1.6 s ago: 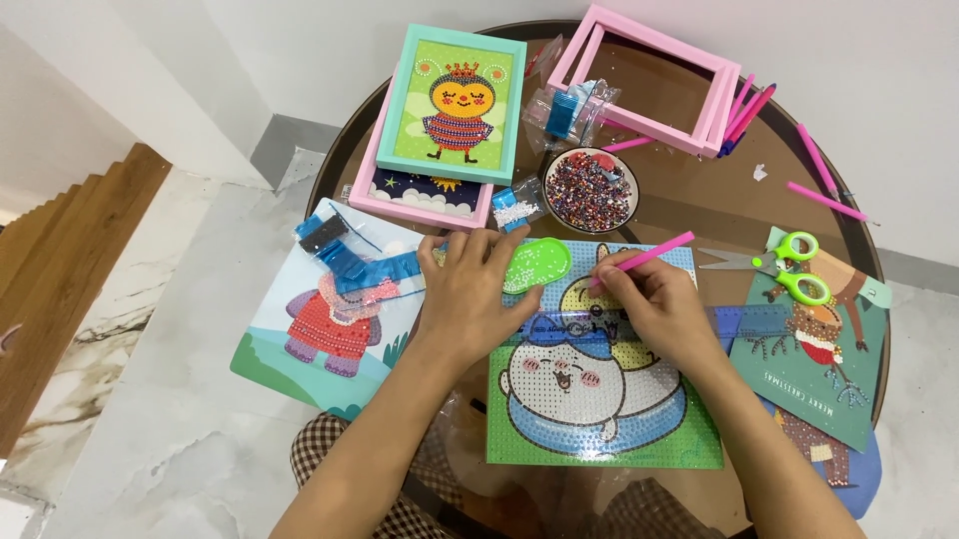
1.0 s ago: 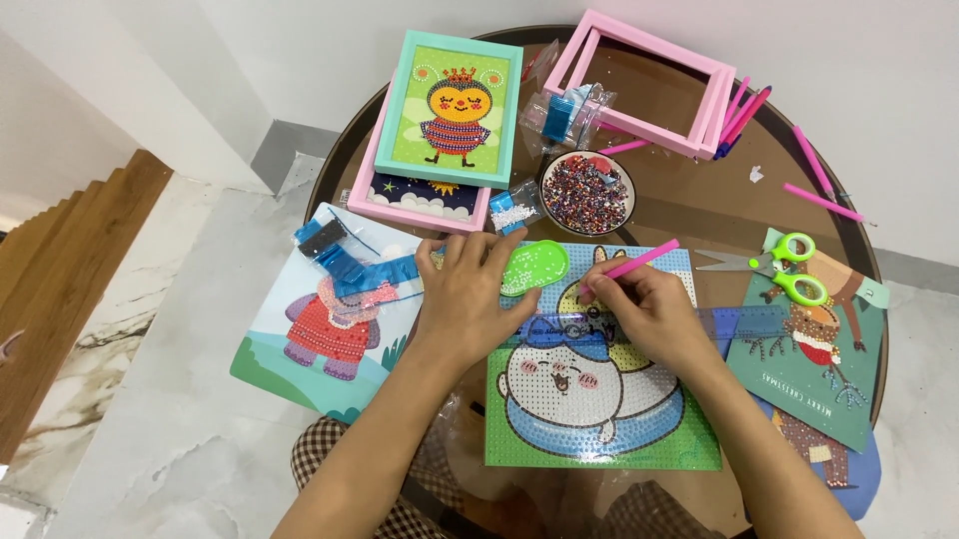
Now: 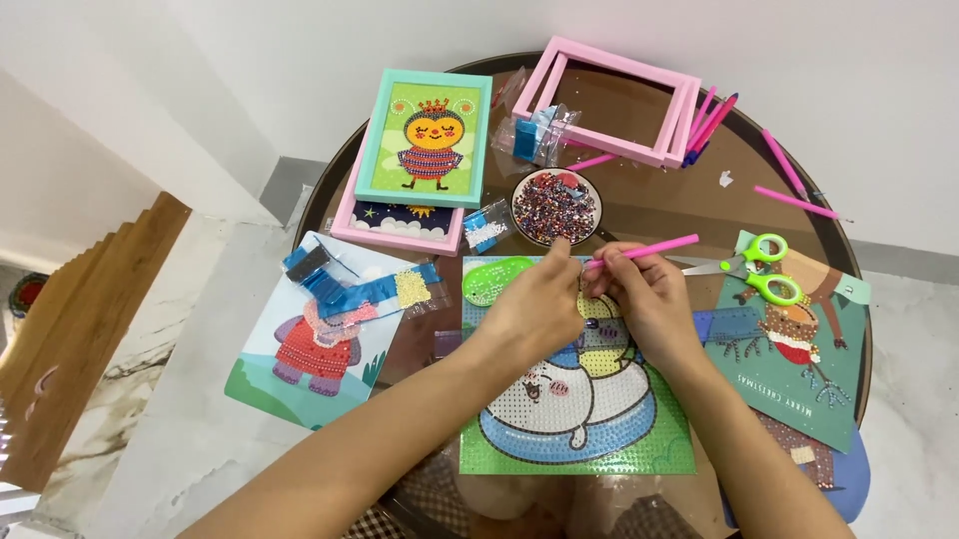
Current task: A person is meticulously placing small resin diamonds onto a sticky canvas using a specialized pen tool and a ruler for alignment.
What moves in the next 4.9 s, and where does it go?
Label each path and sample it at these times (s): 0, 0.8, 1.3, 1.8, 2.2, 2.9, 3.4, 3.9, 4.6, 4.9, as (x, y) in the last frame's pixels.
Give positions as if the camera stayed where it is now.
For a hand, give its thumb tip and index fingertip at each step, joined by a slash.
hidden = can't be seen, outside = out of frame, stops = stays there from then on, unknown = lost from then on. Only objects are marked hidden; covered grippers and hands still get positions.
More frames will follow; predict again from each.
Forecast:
pink diamond applicator pen: (641, 250) (644, 252) (641, 251) (638, 253) (637, 254) (596, 281) stops
left hand: (533, 303)/(545, 315) (537, 296)/(549, 293) (529, 299)/(533, 294) (531, 312)/(536, 307) (534, 321)/(536, 311) (523, 328)/(519, 328) stops
right hand: (609, 251)/(592, 253) (611, 252)/(594, 252) (609, 252)/(593, 253) (604, 254)/(589, 255) (604, 256)/(590, 257) (562, 304)/(584, 285) (559, 304)/(577, 288) (560, 300)/(578, 285) (553, 307)/(566, 294) (554, 305)/(567, 291)

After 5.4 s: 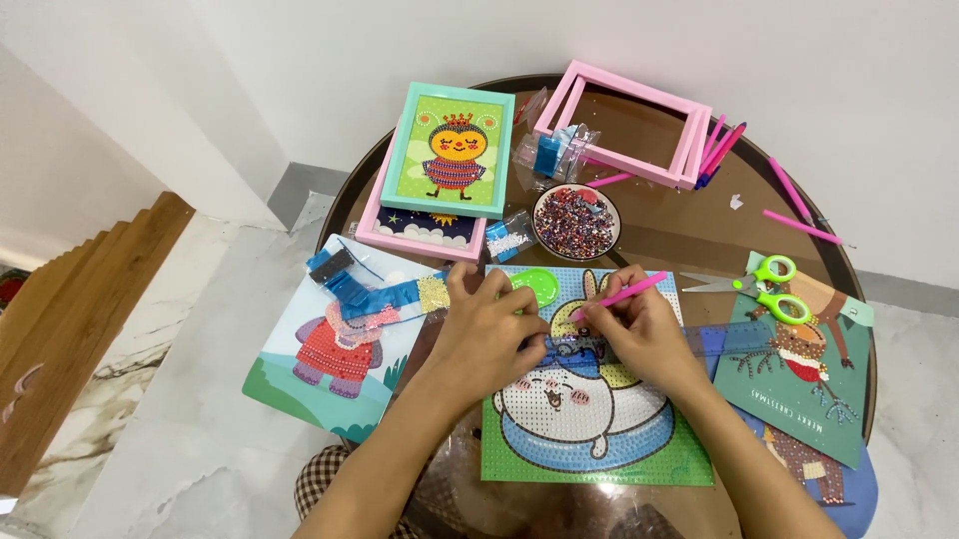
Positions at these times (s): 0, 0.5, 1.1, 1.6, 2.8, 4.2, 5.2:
pink diamond applicator pen: (619, 295) (615, 323) (610, 319) (670, 280) (604, 314) (617, 359) (585, 373)
green oval bead tray: (527, 286) (534, 286) (532, 287) (524, 289) (540, 307) stops
left hand: (539, 333)/(541, 332) (524, 305)/(524, 306) (512, 291)/(518, 291) (523, 312)/(508, 273) (538, 330)/(529, 290) stops
right hand: (584, 309)/(600, 298) (573, 333)/(591, 328) (578, 328)/(590, 326) (628, 285)/(639, 265) (570, 316)/(563, 317) (583, 374)/(566, 376) (557, 383)/(548, 385)

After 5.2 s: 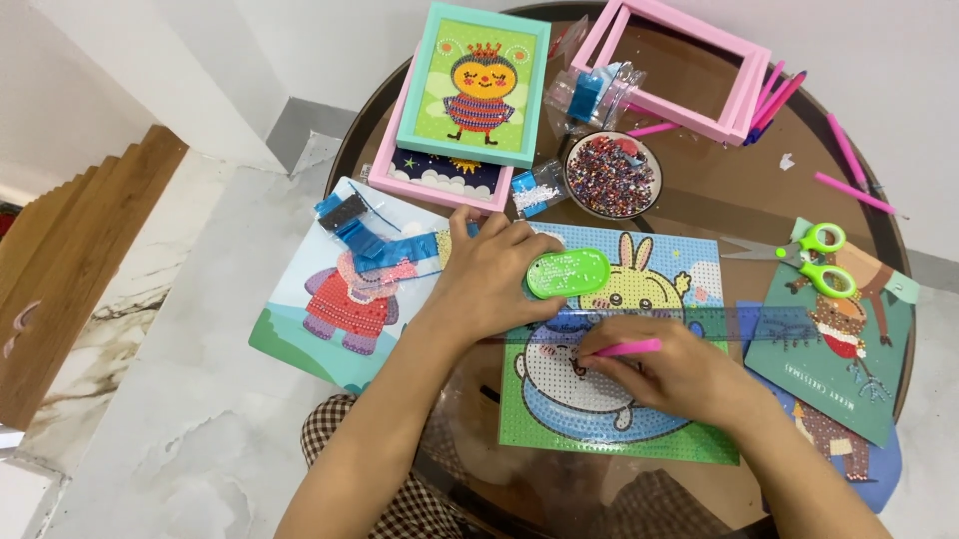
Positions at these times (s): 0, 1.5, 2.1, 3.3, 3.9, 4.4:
pink diamond applicator pen: (617, 350) (775, 423) (895, 427) (650, 287) (649, 286) (656, 282)
transparent blue ruler: (641, 323) (607, 385) (623, 400) stops
left hand: (559, 300)/(557, 253) (468, 403)/(514, 374) (561, 312)/(552, 223) (566, 305)/(566, 257) stops
right hand: (586, 359)/(575, 361) (753, 433)/(743, 426) (854, 406)/(811, 412) (607, 288)/(594, 286) (610, 284)/(600, 283) (611, 281)/(601, 283)

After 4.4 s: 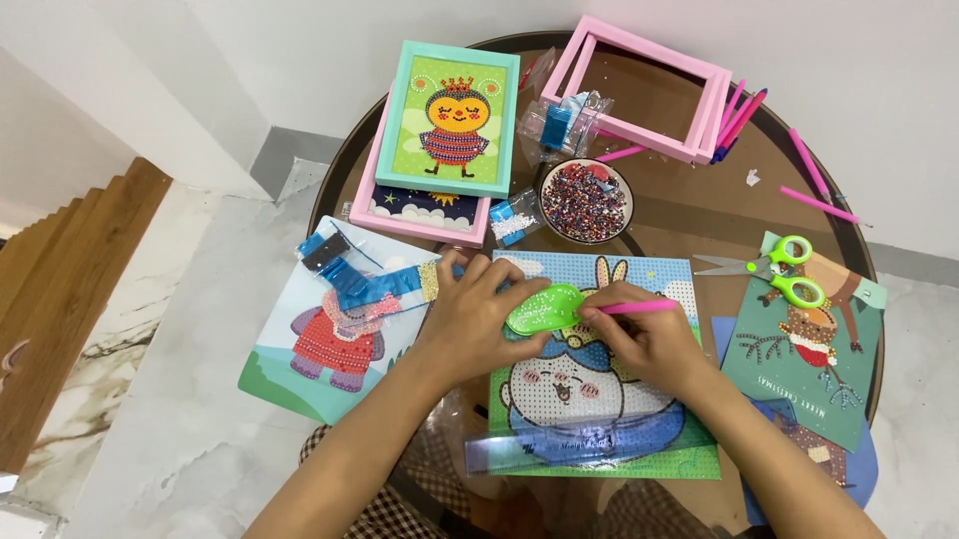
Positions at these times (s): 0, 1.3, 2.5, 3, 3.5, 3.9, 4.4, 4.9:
pink diamond applicator pen: (628, 307) (617, 365) (774, 495) (743, 413) (772, 475) (742, 371) (629, 298) (615, 305)
transparent blue ruler: (584, 443) (584, 443) (594, 484) (588, 374) (587, 435) stops
left hand: (548, 333)/(543, 286) (545, 331)/(540, 283) (498, 526)/(502, 485) (426, 395)/(491, 363) (446, 464)/(494, 431) (542, 350)/(531, 271) (534, 327)/(529, 282) (534, 326)/(532, 284)
right hand: (586, 308)/(576, 310) (583, 368)/(567, 372) (728, 502)/(752, 507) (727, 419)/(728, 416) (754, 466)/(773, 487) (693, 365)/(641, 336) (583, 301)/(574, 286) (576, 302)/(563, 291)

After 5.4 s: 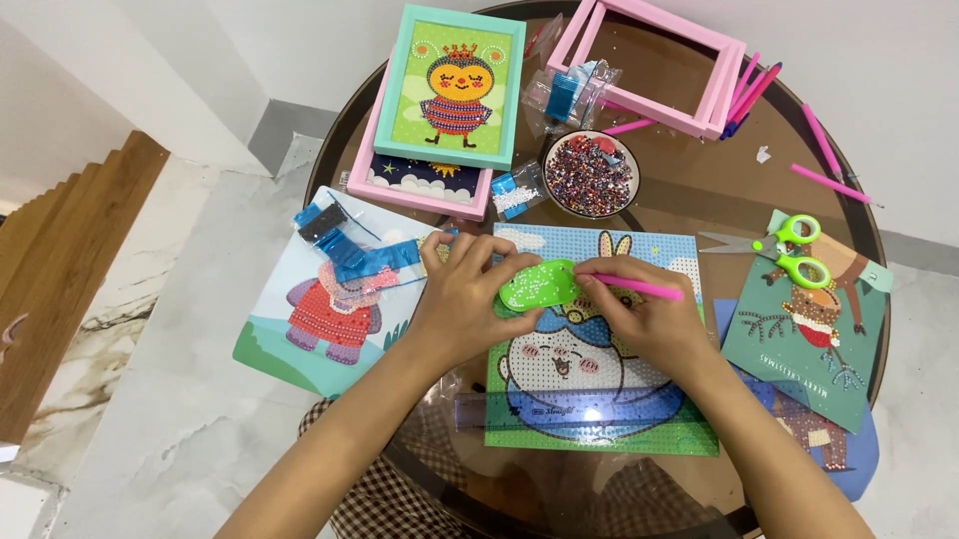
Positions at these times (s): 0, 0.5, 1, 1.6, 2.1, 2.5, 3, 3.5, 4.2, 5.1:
pink diamond applicator pen: (629, 284) (633, 285) (631, 286) (632, 285) (663, 313) (640, 341) (634, 339) (879, 321) (818, 450) (882, 452)
transparent blue ruler: (583, 407) (583, 407) (583, 407) (583, 407) (583, 407) (583, 407) (583, 407) (583, 407) (610, 418) (625, 398)
left hand: (538, 304)/(534, 261) (538, 305)/(534, 260) (537, 307)/(536, 264) (538, 306)/(534, 264) (535, 306)/(526, 262) (536, 308)/(526, 263) (536, 307)/(526, 262) (540, 315)/(532, 264) (482, 465)/(496, 423) (479, 446)/(489, 368)
right hand: (588, 281)/(575, 270) (590, 281)/(579, 273) (590, 284)/(578, 276) (590, 278)/(581, 270) (604, 322)/(592, 313) (600, 348)/(578, 340) (595, 345)/(575, 338) (798, 300)/(768, 285) (781, 443)/(768, 436) (827, 459)/(802, 408)

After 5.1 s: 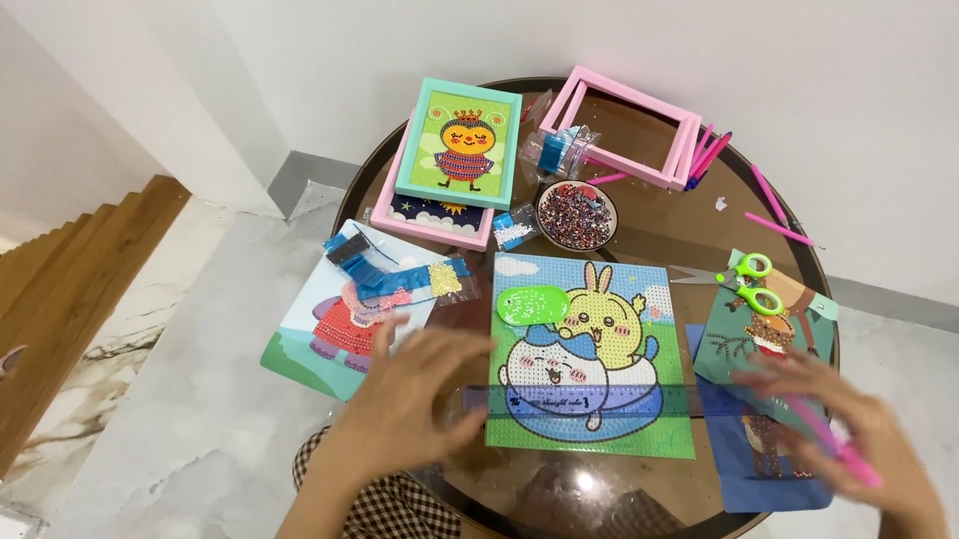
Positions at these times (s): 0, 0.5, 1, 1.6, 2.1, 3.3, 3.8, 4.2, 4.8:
pink diamond applicator pen: (818, 425) (624, 295) (609, 301) (606, 298) (631, 307) (622, 323) stops
left hand: (488, 417)/(497, 351) (531, 325)/(525, 280) (542, 328)/(535, 289) stops
right hand: (777, 437)/(755, 394) (585, 305)/(581, 290) (576, 299)/(572, 296) (581, 296)/(576, 296) (593, 306)/(588, 306) (588, 318)/(582, 316) stops

